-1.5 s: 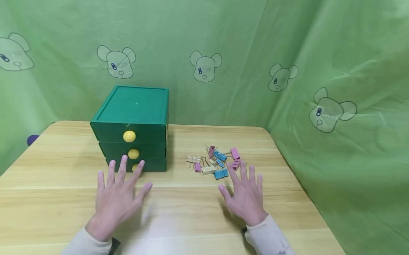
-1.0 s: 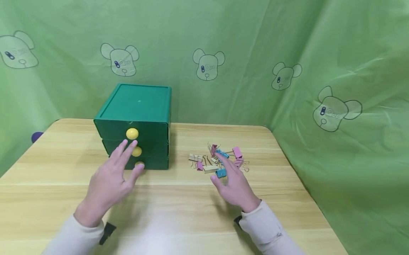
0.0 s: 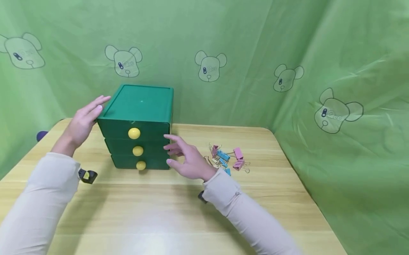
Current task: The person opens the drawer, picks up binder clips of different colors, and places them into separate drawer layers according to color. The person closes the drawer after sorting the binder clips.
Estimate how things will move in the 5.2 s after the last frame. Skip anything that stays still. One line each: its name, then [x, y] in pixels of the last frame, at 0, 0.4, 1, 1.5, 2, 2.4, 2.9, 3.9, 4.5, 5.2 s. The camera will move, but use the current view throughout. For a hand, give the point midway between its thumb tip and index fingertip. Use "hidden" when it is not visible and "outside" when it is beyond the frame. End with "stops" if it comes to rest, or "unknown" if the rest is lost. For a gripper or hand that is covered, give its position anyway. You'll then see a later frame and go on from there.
green top drawer with yellow knob: [134, 130] [134, 130] [134, 130] [134, 132] [133, 134] [131, 137] [130, 140] [129, 143] stops
left hand: [117, 102] [126, 105] stops
right hand: [176, 147] [158, 144] [145, 141] [145, 143] [145, 148] [143, 153] [142, 159] [140, 167] [144, 167] [162, 161]

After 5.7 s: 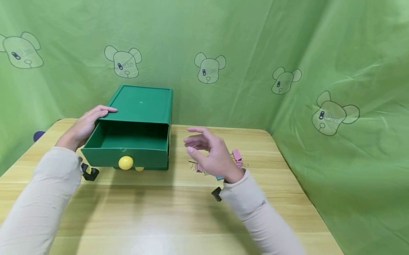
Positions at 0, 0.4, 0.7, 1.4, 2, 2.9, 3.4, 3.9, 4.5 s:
large pink binder clip: [239, 164] [239, 164] [239, 164] [236, 166] [237, 166] [236, 165] [235, 161] [234, 158] [230, 155]
right hand: [198, 140] [223, 136] [233, 141] [244, 158] [244, 164] [244, 163] [243, 160] [241, 156] [237, 153]

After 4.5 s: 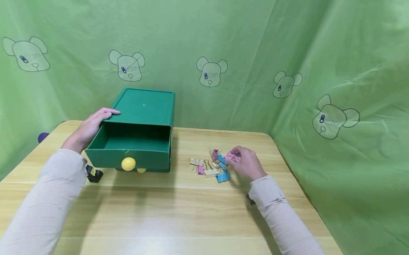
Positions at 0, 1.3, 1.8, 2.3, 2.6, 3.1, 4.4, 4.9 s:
large pink binder clip: [231, 157] [215, 147] [210, 144] [205, 142] [201, 140] [195, 139] [182, 135] [173, 135]
right hand: [238, 156] [222, 147] [218, 144] [213, 142] [209, 141] [204, 138] [191, 136] [183, 136]

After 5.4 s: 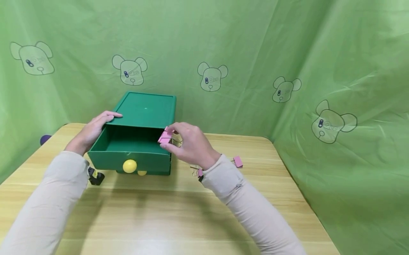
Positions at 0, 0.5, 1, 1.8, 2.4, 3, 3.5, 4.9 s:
large pink binder clip: [166, 137] [160, 137] [155, 136] [150, 137] [149, 138] [156, 152] stops
right hand: [175, 139] [170, 138] [165, 138] [159, 140] [160, 140] [160, 138] [170, 136] [216, 134]

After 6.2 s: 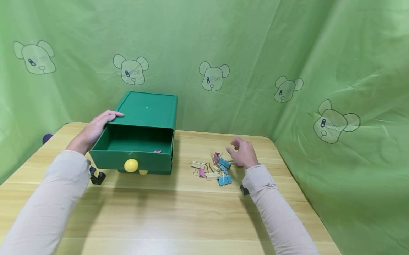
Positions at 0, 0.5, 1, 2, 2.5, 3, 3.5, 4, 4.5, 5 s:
right hand: [239, 145] [245, 152] [247, 158] [247, 166] [248, 167] [249, 165] [250, 160] [249, 154] stops

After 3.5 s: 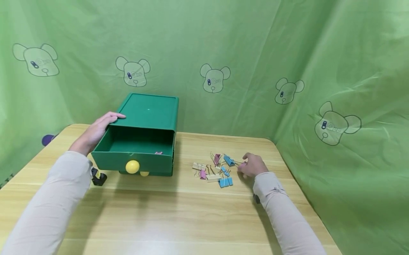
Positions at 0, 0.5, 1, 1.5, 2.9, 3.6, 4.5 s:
large pink binder clip: [244, 164] [244, 161] [244, 159] [245, 159] [235, 147] [228, 142] [216, 138]
right hand: [251, 162] [250, 156] [250, 154] [250, 153] [239, 143] [232, 140] [222, 137]

